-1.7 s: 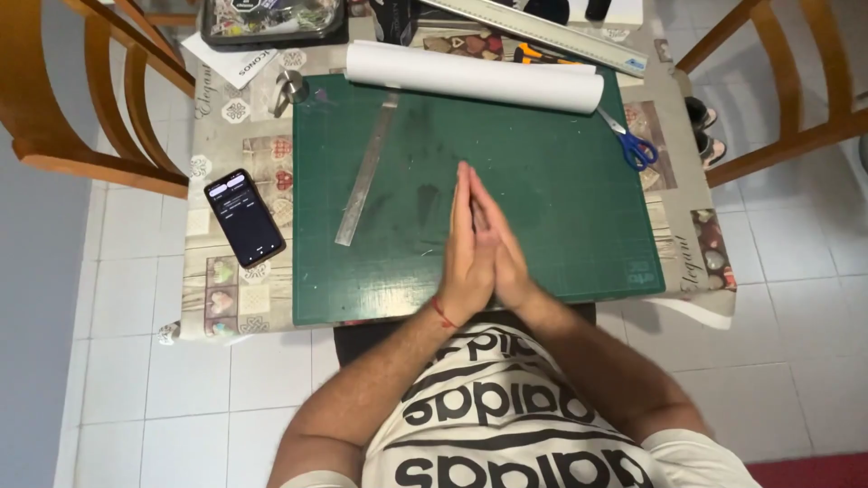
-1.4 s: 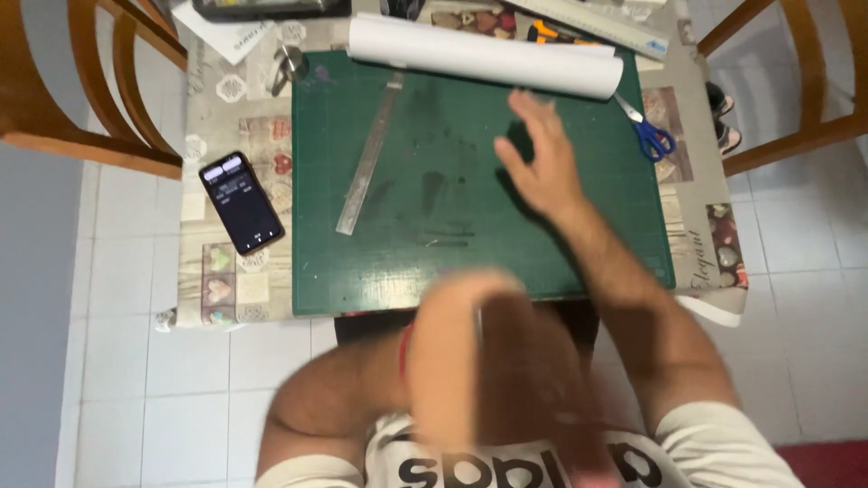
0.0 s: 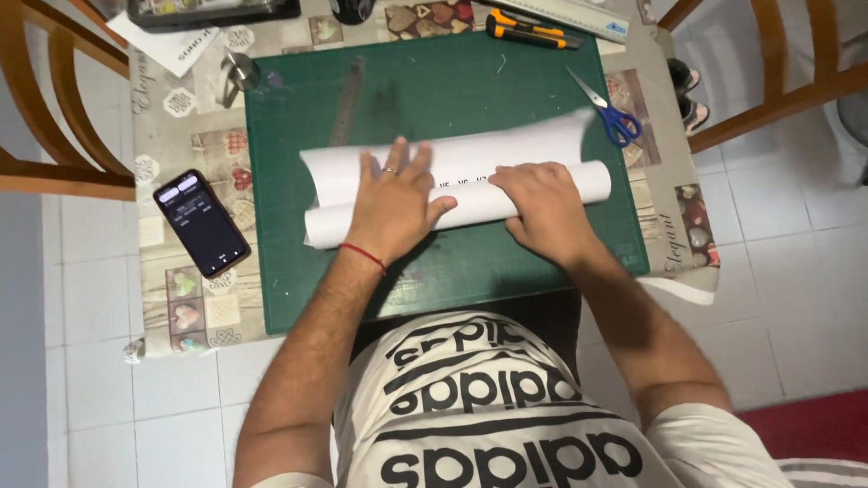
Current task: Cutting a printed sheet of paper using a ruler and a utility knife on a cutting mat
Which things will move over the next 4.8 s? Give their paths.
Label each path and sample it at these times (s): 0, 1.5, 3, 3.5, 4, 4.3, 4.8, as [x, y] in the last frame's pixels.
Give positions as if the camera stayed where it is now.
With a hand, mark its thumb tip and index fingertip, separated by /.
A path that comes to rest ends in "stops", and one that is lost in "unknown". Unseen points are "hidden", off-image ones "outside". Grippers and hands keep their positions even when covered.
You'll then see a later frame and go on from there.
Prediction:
rolled white printed paper sheet: [458, 183] [432, 202] [450, 197] [462, 182] [470, 187] [453, 195] [449, 185]
thin steel ruler: [345, 115] [345, 115] hidden [461, 236] [495, 192] [528, 162] [560, 103]
left hand: [456, 201]/[429, 180] [399, 182]/[403, 177] [210, 364]/[215, 341] [386, 148]/[373, 128] [478, 130]/[442, 96] [489, 189]/[454, 136] [483, 209]/[482, 128]
right hand: [513, 219]/[491, 179] [506, 242]/[524, 194] [459, 247]/[477, 203] [558, 199]/[506, 194] [509, 234]/[504, 212] [543, 200]/[542, 180] [588, 112]/[586, 95]

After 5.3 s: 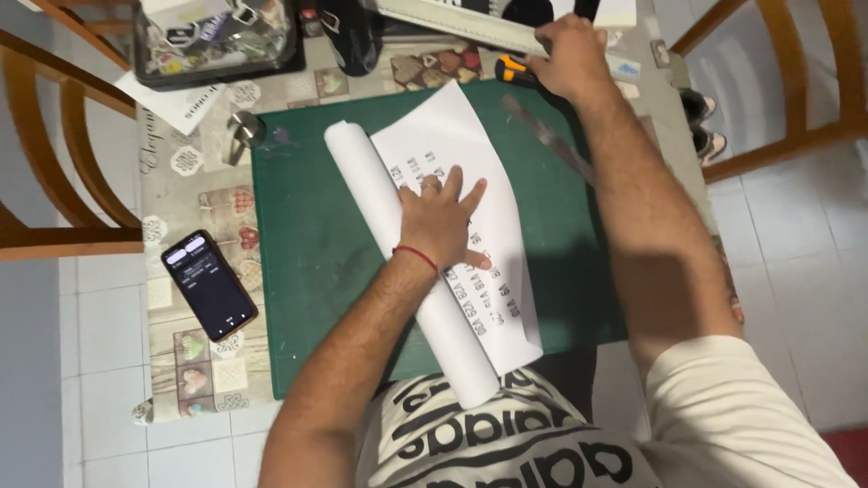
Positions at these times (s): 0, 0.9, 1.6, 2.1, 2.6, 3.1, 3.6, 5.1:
rolled white printed paper sheet: [441, 244] [440, 251] [422, 262] [437, 289] [434, 291] [447, 307] [430, 275] [389, 272]
long aluminium ruler with purple label: [495, 33] [606, 76] [455, 327] [487, 284] [483, 282] [489, 290] [473, 287] [478, 300]
left hand: [490, 268]/[481, 179] [495, 266]/[472, 187] [469, 261]/[428, 210] [453, 305]/[432, 271] [454, 388]/[445, 334] [439, 322]/[377, 308] [404, 284]/[351, 211] [328, 292]/[277, 250]
right hand: [526, 58]/[537, 36] [649, 94]/[665, 79] [521, 340]/[524, 286] [535, 306]/[542, 261] [537, 292]/[535, 249] [545, 294]/[541, 254] [517, 319]/[533, 284] [497, 331]/[520, 311]

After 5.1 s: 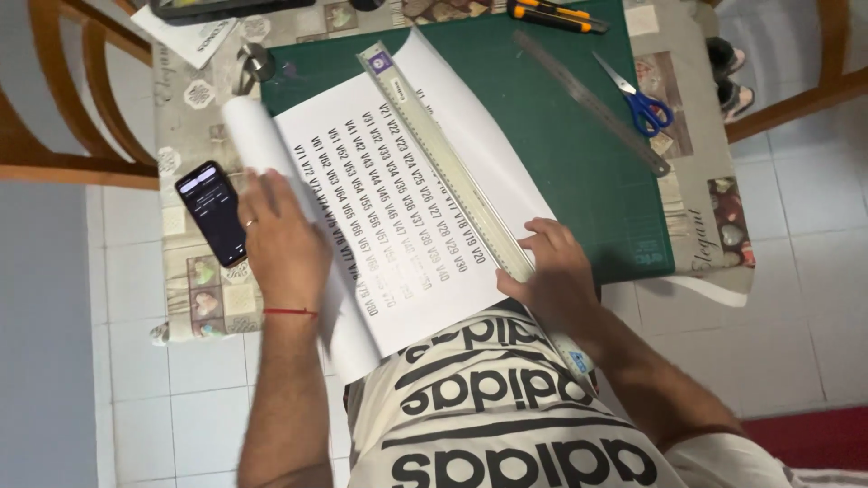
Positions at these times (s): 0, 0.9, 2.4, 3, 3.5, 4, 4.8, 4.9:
rolled white printed paper sheet: [393, 203] [416, 205] [401, 197] [401, 197] [401, 194] [401, 193] [392, 187] [393, 187]
long aluminium ruler with purple label: [475, 210] [473, 212] [450, 200] [448, 196] [449, 196] [448, 195] [441, 187] [442, 187]
left hand: [333, 221]/[284, 176] [440, 154]/[381, 95] [419, 147]/[363, 91] [417, 146]/[363, 90] [417, 147]/[361, 92] [416, 148]/[360, 87] [420, 163]/[358, 87] unknown
right hand: [499, 267]/[522, 246] [496, 260]/[515, 245] [502, 252]/[504, 247] [503, 250]/[504, 245] [504, 249]/[505, 244] [504, 249]/[504, 242] [512, 267]/[523, 259] [512, 266]/[523, 259]

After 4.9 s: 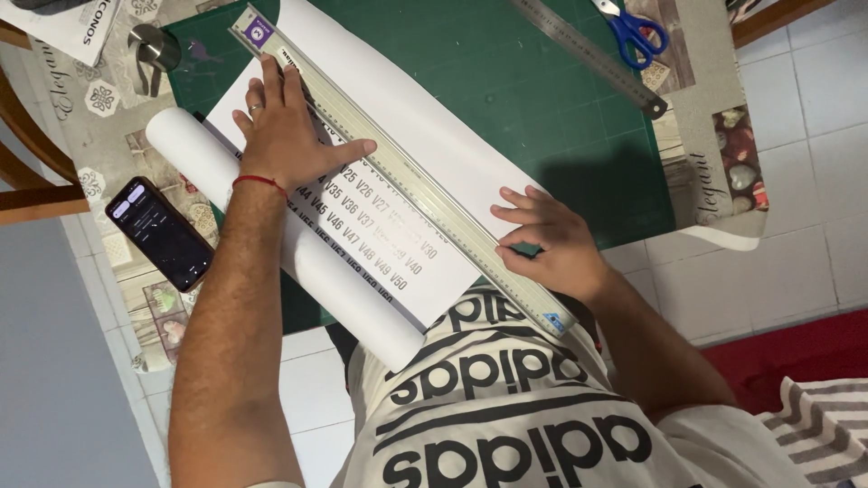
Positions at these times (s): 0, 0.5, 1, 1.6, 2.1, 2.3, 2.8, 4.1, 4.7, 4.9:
rolled white printed paper sheet: [346, 183] [347, 182] [347, 187] [357, 187] [361, 192] [361, 195] [352, 198] stops
orange and black utility knife: hidden hidden hidden outside outside [288, 34] [298, 59] [307, 53] stops
right hand: [494, 252]/[503, 245] [495, 250]/[501, 247] [522, 202]/[521, 185] outside outside [343, 20]/outside [335, 74]/[329, 34] [321, 58]/[310, 20] [320, 47]/[319, 15] [317, 52]/[314, 18]

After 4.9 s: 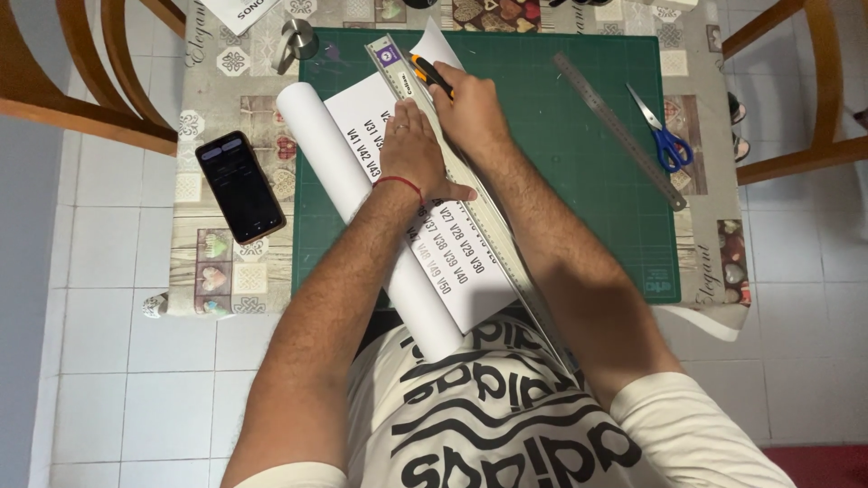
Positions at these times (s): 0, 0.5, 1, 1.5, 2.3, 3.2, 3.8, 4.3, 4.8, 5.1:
orange and black utility knife: [437, 80] [434, 82] [443, 100] [473, 151] [532, 245] [595, 337] [561, 227] [741, 172] outside [609, 9]
white paper strip: hidden hidden hidden hidden hidden [501, 156] [491, 150] [623, 76] outside outside
right hand: [432, 85]/[436, 62] [431, 91]/[430, 71] [447, 115]/[442, 93] [481, 168]/[472, 149] [537, 262]/[540, 228] [608, 367]/[605, 318] [558, 246]/[579, 233] [658, 164]/[689, 179] outside [561, 39]/[573, 39]

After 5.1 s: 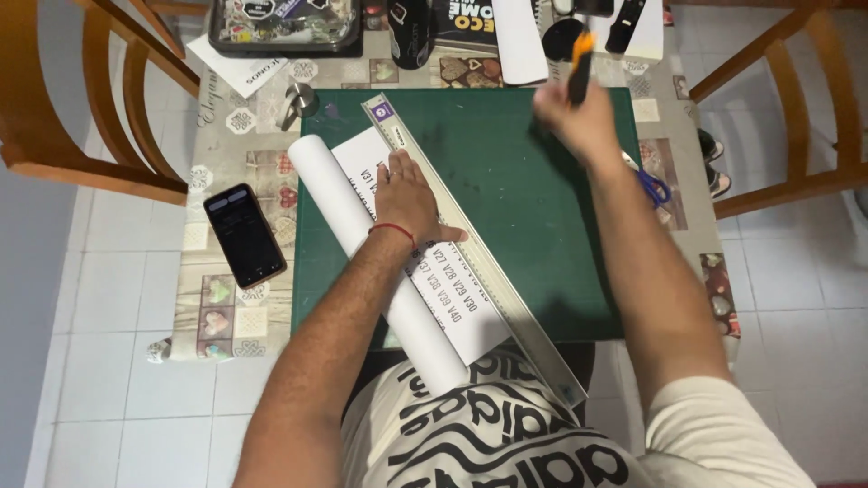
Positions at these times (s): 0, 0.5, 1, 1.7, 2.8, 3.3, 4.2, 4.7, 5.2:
rolled white printed paper sheet: [403, 258] [397, 253] [406, 258] [483, 229] [447, 246] [466, 237] [461, 233] stops
long aluminium ruler with purple label: [471, 248] [464, 232] [470, 231] [500, 229] [510, 218] [563, 224] [556, 215] [478, 256] [454, 267]
orange and black utility knife: [580, 68] [526, 343] [531, 344] [577, 332] [609, 327] [693, 336] [690, 329] [612, 354] [586, 368]
left hand: [467, 241]/[414, 161] [465, 234]/[407, 158] [400, 258]/[327, 207] [453, 233]/[416, 191] [394, 290]/[371, 257] [398, 293]/[401, 269] [396, 290]/[410, 281] [423, 294]/[439, 271] [437, 326]/[429, 280]
right hand: [539, 95]/[550, 94] [516, 363]/[540, 340] [528, 365]/[548, 349] [565, 338]/[593, 339] [584, 330]/[609, 327] [647, 339]/[660, 318] [647, 337]/[655, 317] [580, 351]/[609, 337] [562, 362]/[589, 356]

